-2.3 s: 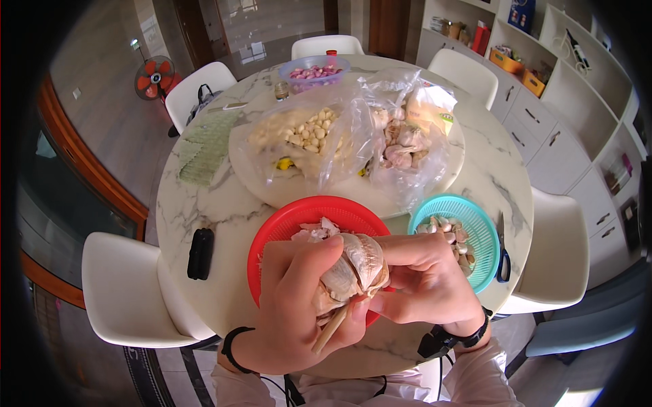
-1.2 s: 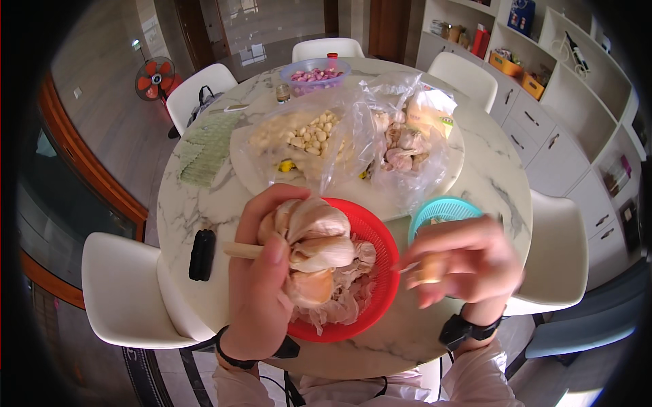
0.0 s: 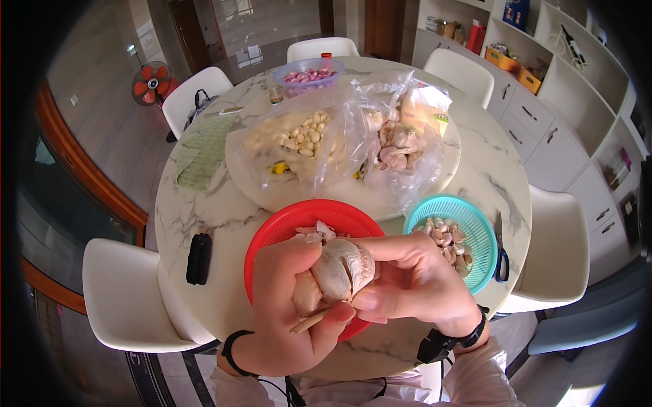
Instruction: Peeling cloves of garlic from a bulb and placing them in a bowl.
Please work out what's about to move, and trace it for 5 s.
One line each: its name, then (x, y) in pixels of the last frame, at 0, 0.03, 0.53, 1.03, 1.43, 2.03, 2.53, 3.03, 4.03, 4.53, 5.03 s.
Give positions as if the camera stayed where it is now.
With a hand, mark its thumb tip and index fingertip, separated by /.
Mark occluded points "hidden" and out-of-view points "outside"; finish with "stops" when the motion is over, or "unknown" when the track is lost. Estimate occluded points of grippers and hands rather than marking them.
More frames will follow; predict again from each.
garlic bulb with stem: (334, 274) (334, 274) (310, 260) (304, 259) (312, 271) (324, 258) (330, 246) (279, 238) (324, 243) (330, 263) (327, 260)
left hand: (353, 320)/(296, 234) (352, 320)/(295, 236) (323, 284)/(280, 228) (324, 297)/(253, 228) (354, 309)/(253, 257) (359, 279)/(300, 245) (314, 241)/(309, 201) (244, 227)/(250, 185) (341, 278)/(307, 212) (351, 292)/(314, 234) (338, 291)/(302, 227)
right hand: (359, 303)/(326, 248) (358, 303)/(325, 248) (356, 290)/(309, 252) (354, 281)/(329, 229) (355, 284)/(331, 253) (367, 262)/(350, 260) (360, 271)/(360, 275) (348, 266)/(340, 260) (348, 266)/(320, 226) (352, 295)/(313, 251) (347, 295)/(311, 246)

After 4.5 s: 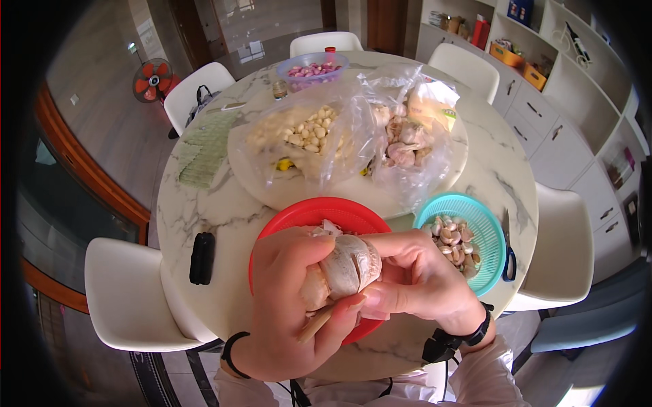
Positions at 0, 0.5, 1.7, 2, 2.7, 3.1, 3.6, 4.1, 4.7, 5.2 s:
garlic bulb with stem: (341, 271) (339, 268) (358, 315) (363, 336) (371, 327) (370, 331) (362, 302) (343, 279) (335, 243) (298, 263)
left hand: (364, 300)/(326, 241) (351, 301)/(313, 233) (370, 346)/(353, 284) (355, 382)/(323, 305) (364, 335)/(371, 298) (366, 343)/(364, 299) (363, 321)/(356, 267) (336, 278)/(342, 244) (323, 229)/(338, 226) (277, 264)/(288, 232)
right hand: (365, 304)/(323, 257) (360, 303)/(321, 252) (351, 356)/(334, 323) (357, 384)/(335, 360) (356, 357)/(366, 360) (359, 363)/(369, 364) (347, 340)/(358, 345) (343, 320)/(345, 328) (334, 297)/(336, 305) (386, 385)/(391, 374)

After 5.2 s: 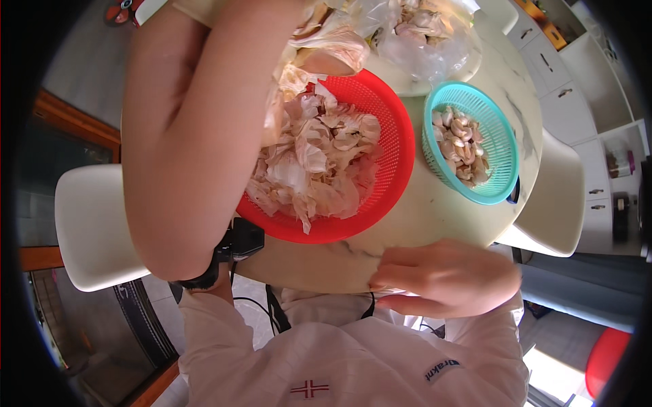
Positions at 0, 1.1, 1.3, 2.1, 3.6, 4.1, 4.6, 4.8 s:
garlic bulb with stem: (304, 61) (290, 76) (309, 82) (421, 131) (379, 55) (361, 63) (350, 55) (343, 80)
left hand: (265, 50)/(293, 14) (221, 9)/(259, 2) (277, 20)/(307, 15) (438, 145)/(441, 96) (410, 118)/(376, 7) (404, 142)/(380, 7) (389, 130)/(359, 11) (384, 114)/outside
right hand: (394, 302)/(399, 287) (355, 293)/(346, 281) (354, 290)/(347, 281) (472, 190)/(468, 142) (451, 69)/(379, 8) (432, 141)/(432, 72) (389, 95)/(406, 32) (396, 107)/(392, 30)

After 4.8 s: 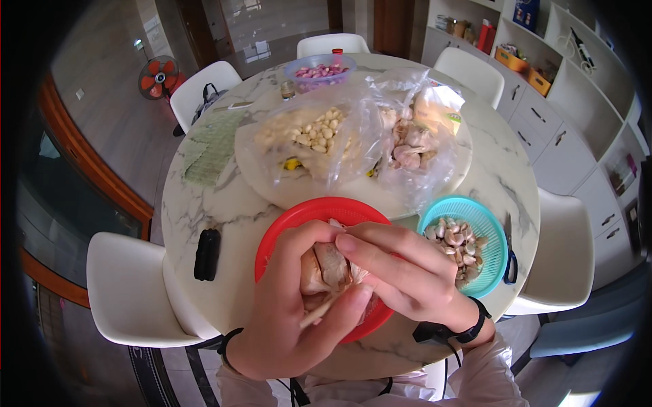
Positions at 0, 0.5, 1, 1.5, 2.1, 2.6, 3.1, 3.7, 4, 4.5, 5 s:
garlic bulb with stem: (328, 273) (333, 276) (340, 279) (379, 304) (361, 314) (345, 320) (293, 290) (373, 274) (381, 288) (381, 305) (363, 298)
white garlic clove: hidden hidden hidden hidden hidden (378, 274) (447, 211) hidden hidden hidden hidden
left hand: (349, 288)/(335, 226) (339, 265)/(346, 233) (348, 285)/(341, 232) (413, 342)/(395, 272) (397, 320)/(368, 269) (385, 332)/(370, 277) (300, 311)/(275, 217) (390, 307)/(378, 233) (391, 317)/(391, 254) (388, 326)/(392, 268) (383, 322)/(380, 264)
right hand: (363, 273)/(351, 240) (363, 272)/(356, 247) (358, 278)/(360, 248) (362, 319)/(371, 256) (367, 270)/(359, 280) (383, 247)/(352, 277) (466, 185)/(426, 217) (379, 299)/(387, 221) (380, 289)/(380, 246) (392, 282)/(377, 262) (416, 226)/(382, 260)

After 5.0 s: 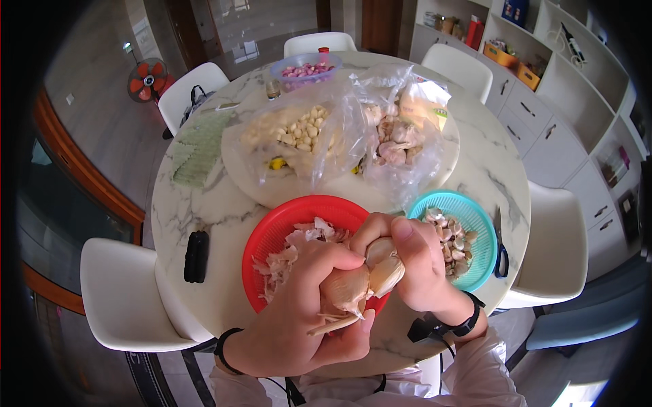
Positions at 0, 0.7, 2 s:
garlic bulb with stem: (344, 295) (323, 251) (373, 309)
left hand: (367, 319)/(359, 260) (328, 281)/(313, 202) (393, 319)/(387, 262)
right hand: (395, 221)/(363, 256) (474, 179)/(472, 191) (386, 263)/(386, 258)

